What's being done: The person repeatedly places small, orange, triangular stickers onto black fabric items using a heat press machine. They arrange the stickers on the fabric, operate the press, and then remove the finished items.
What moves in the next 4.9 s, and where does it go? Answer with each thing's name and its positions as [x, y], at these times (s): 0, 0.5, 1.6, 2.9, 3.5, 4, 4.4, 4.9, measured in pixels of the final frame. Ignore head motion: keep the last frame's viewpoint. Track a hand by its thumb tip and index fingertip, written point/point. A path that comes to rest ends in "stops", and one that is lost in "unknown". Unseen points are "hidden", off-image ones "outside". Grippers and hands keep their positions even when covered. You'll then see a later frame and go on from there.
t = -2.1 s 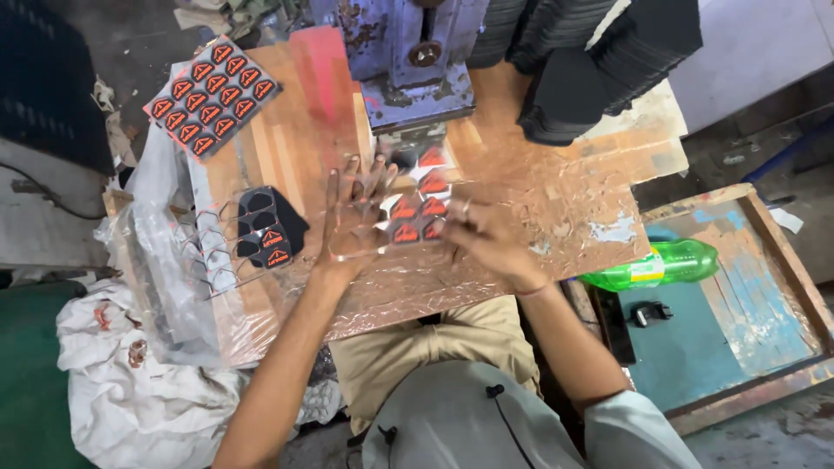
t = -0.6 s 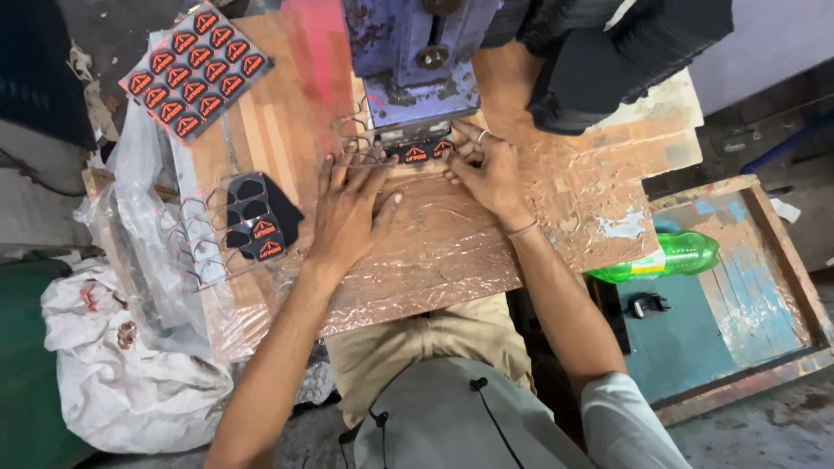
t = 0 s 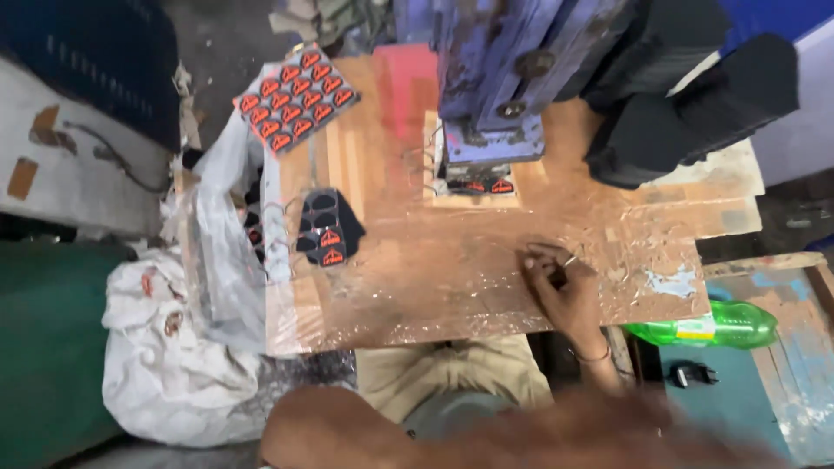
clear sheet with several orange stickers: [456, 175] [456, 175] [456, 175] [350, 218] [311, 224] stops
nearly empty clear sticker sheet: [302, 234] [368, 260] [571, 273] [619, 250] stops
black fabric piece: [331, 227] [384, 251] [352, 252] hidden hidden hidden hidden hidden
black fabric piece: [477, 185] [477, 185] [477, 185] [354, 213] [318, 217] stops
black fabric piece: hidden hidden hidden [652, 124] [462, 235] [462, 231] [470, 195] [468, 186]
black fabric piece: hidden hidden hidden hidden [477, 224] [553, 173] stops
left hand: [497, 359]/[505, 269] [386, 238]/[363, 194] [391, 282]/[394, 269] [345, 263]/[356, 243] [444, 256]/[444, 223] [450, 268]/[459, 236] [431, 207]/[446, 189] [444, 211]/[442, 178]
right hand: [530, 256]/[534, 243] [473, 260]/[474, 238] [609, 247]/[607, 226] [681, 154]/[687, 150] [485, 280]/[483, 254] [556, 224]/[564, 205] [470, 271]/[481, 214] [477, 238]/[489, 184]

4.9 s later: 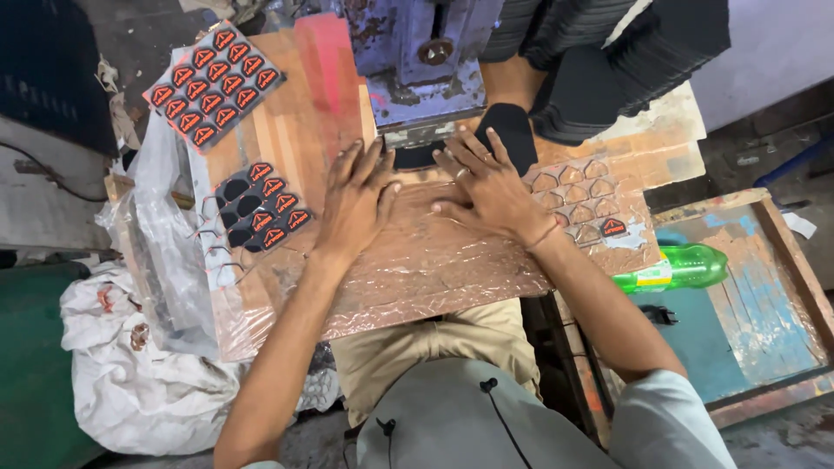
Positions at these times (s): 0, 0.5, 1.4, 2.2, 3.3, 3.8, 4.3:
nearly empty clear sticker sheet: [573, 205] [573, 205] [304, 186] [368, 145] stops
left hand: [397, 185]/[390, 150] [407, 197]/[400, 159] [405, 213]/[406, 190] [408, 174]/[375, 147] [400, 161]/[373, 145] [400, 158]/[367, 134] [402, 161]/[379, 141]
right hand: [434, 208]/[440, 151] [434, 189]/[441, 152] [363, 180]/[348, 166] [428, 147]/[437, 154] stops

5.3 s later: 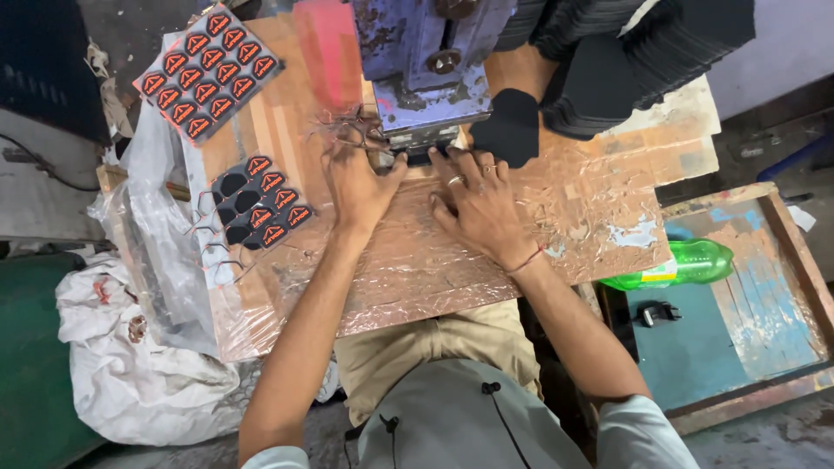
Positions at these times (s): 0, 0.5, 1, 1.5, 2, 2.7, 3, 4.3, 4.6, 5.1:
clear sheet with several orange stickers: [248, 214] [248, 214] [248, 214] [213, 241] [393, 244] [524, 220] [547, 194] [582, 205] stops
nearly empty clear sticker sheet: [358, 135] [360, 134] [368, 132] [356, 135] [356, 135] [356, 135] [356, 135] [260, 198] [229, 206] [229, 206]
black fabric piece: [254, 205] [254, 205] [254, 205] [212, 247] [377, 225] [356, 243] [165, 220] hidden hidden hidden
black fabric piece: [420, 154] [420, 154] [420, 154] [420, 154] [420, 154] [420, 154] [420, 154] [313, 183] [280, 196] [280, 196]
black fabric piece: [507, 128] [507, 128] [507, 128] [507, 128] [507, 128] [507, 128] [507, 128] [442, 198] [411, 151] [420, 138]
left hand: [402, 157]/[375, 132] [404, 156]/[372, 137] [404, 156]/[379, 141] [225, 256]/[200, 238] [350, 204]/[335, 165] [402, 259]/[402, 229] [235, 219]/[220, 191] [313, 235]/[322, 213] [381, 199]/[355, 149] [413, 196]/[398, 146]
right hand: [434, 198]/[434, 149] [436, 199]/[433, 150] [439, 201]/[436, 151] [486, 251]/[490, 220] [426, 204]/[421, 197] [566, 224]/[563, 224] [587, 204]/[593, 198] [466, 267]/[459, 232] [422, 212]/[429, 156] [432, 185]/[439, 144]

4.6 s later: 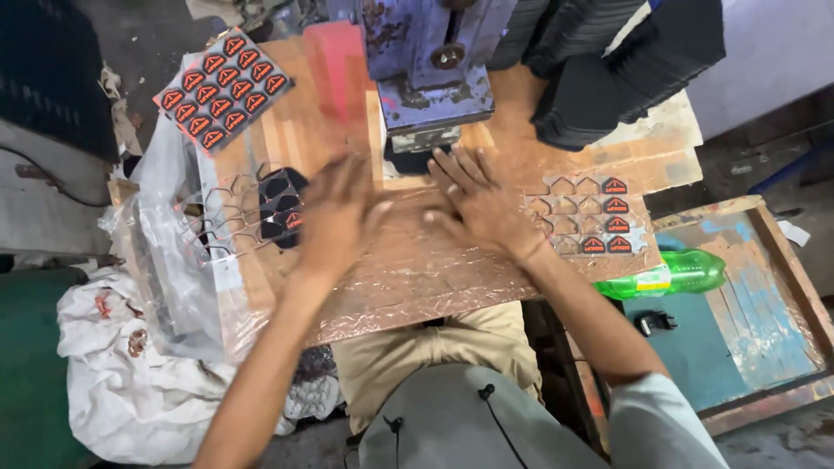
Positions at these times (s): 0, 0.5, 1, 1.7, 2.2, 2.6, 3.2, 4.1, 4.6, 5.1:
clear sheet with several orange stickers: [580, 216] [580, 216] [637, 223] [419, 137] [400, 132] [399, 132] [372, 137] stops
nearly empty clear sticker sheet: [248, 215] [248, 215] [248, 215] [248, 215] [248, 215] [248, 215] [248, 215] [330, 333] hidden hidden
full sheet of orange stickers: [223, 91] [223, 91] [223, 91] [223, 91] [223, 91] [223, 91] [223, 91] [223, 91] [223, 91] [202, 78]
black fabric piece: [285, 207] [285, 207] [285, 207] [285, 207] [285, 207] [285, 207] [313, 212] [350, 241] [264, 238] hidden
left hand: [389, 204]/[364, 156] [419, 202]/[405, 154] [415, 205]/[407, 161] [412, 204]/[405, 160] [416, 202]/[400, 153] [418, 200]/[401, 151] [328, 178]/[321, 152] [330, 200]/[344, 203] [304, 251]/[295, 227] [241, 116]/[233, 94]
right hand: [427, 216]/[435, 164] [437, 190]/[444, 152] [674, 233]/[670, 232] [463, 127]/[464, 135] [463, 133]/[462, 138] [466, 130]/[464, 139] [493, 186]/[489, 192] [402, 387]/[406, 385] [477, 273]/[470, 262] [501, 233]/[504, 226]

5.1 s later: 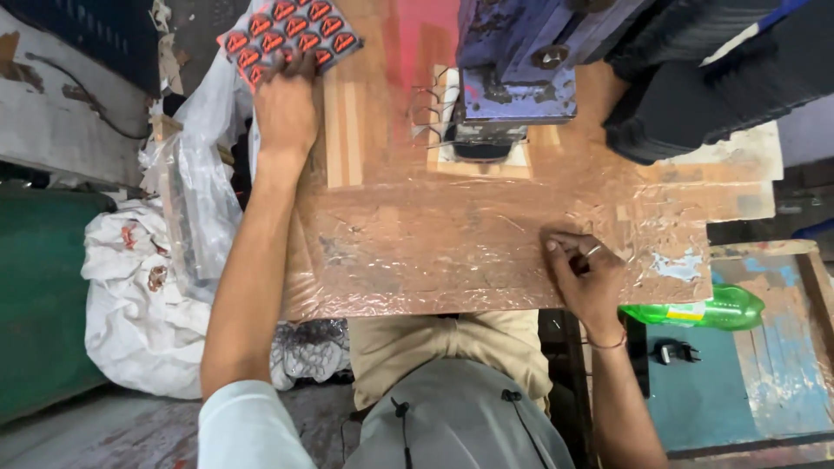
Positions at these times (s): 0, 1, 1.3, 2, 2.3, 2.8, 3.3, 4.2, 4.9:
clear sheet with several orange stickers: [446, 117] [495, 126] [441, 144] [347, 177] [347, 177] [347, 177] [347, 177] [347, 177] [363, 238]
full sheet of orange stickers: [289, 35] [643, 236] [643, 236] [643, 236] [643, 236] [658, 249] [544, 165] [536, 163] [529, 164]
black fabric piece: [482, 151] [493, 138] [439, 147] [357, 192] [357, 192] [357, 192] [357, 192] [357, 192] [372, 253]
black fabric piece: hidden [690, 96] [696, 97] [493, 144] [493, 142] [483, 147] stops
left hand: [311, 79]/[307, 55] [496, 136]/[466, 64] [444, 174]/[417, 92] [475, 187]/[465, 128] [480, 187]/[473, 134] [477, 191]/[470, 146] [469, 185]/[470, 146] [482, 193]/[481, 147] [365, 244]/[339, 221]
right hand: [553, 243]/[557, 237] [693, 157]/[713, 118] [740, 128]/[749, 122] [498, 205]/[517, 149] [502, 200]/[517, 149] [688, 262]/[711, 251] [580, 161]/[581, 147] [578, 153]/[584, 135] [480, 278]/[486, 260]

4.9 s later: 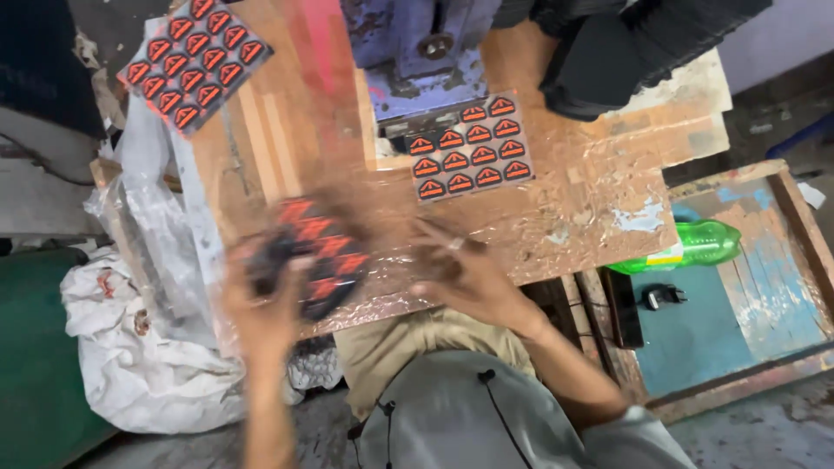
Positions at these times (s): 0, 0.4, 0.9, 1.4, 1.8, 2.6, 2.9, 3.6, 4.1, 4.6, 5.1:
clear sheet with several orange stickers: [297, 254] [380, 214] [472, 257] [550, 191] [575, 191] [574, 199] [574, 199] [574, 199] [631, 206] [403, 147] [396, 146]
full sheet of orange stickers: [469, 149] [469, 149] [469, 149] [469, 149] [462, 136] [308, 216] [288, 216] [274, 213] stops
black fabric piece: [310, 267] [380, 220] [393, 216] hidden hidden hidden hidden hidden hidden hidden hidden
black fabric piece: [414, 142] [414, 142] [414, 142] [414, 142] [407, 124] [229, 191] [232, 169] [221, 169] stops
black fabric piece: [593, 63] [593, 63] [593, 63] [593, 63] [593, 63] [593, 63] [422, 160] [423, 121] stops
left hand: [303, 259]/[270, 239] [342, 164]/[373, 166] [413, 195]/[397, 204] [187, 205]/[142, 178] [422, 124]/[377, 58] [250, 212]/[242, 199] [283, 172]/[225, 127] [420, 178]/[398, 126] [415, 180]/[396, 130] [413, 182]/[399, 127] [405, 176]/[401, 128]
right hand: [422, 275]/[426, 256] [407, 204]/[400, 189] [519, 285]/[519, 276] [584, 189]/[585, 178] [624, 182]/[642, 163] [596, 144]/[596, 143] [430, 254]/[447, 189] [438, 174]/[444, 127] [679, 210]/[673, 198] [447, 153]/[447, 122] [445, 149]/[444, 119]

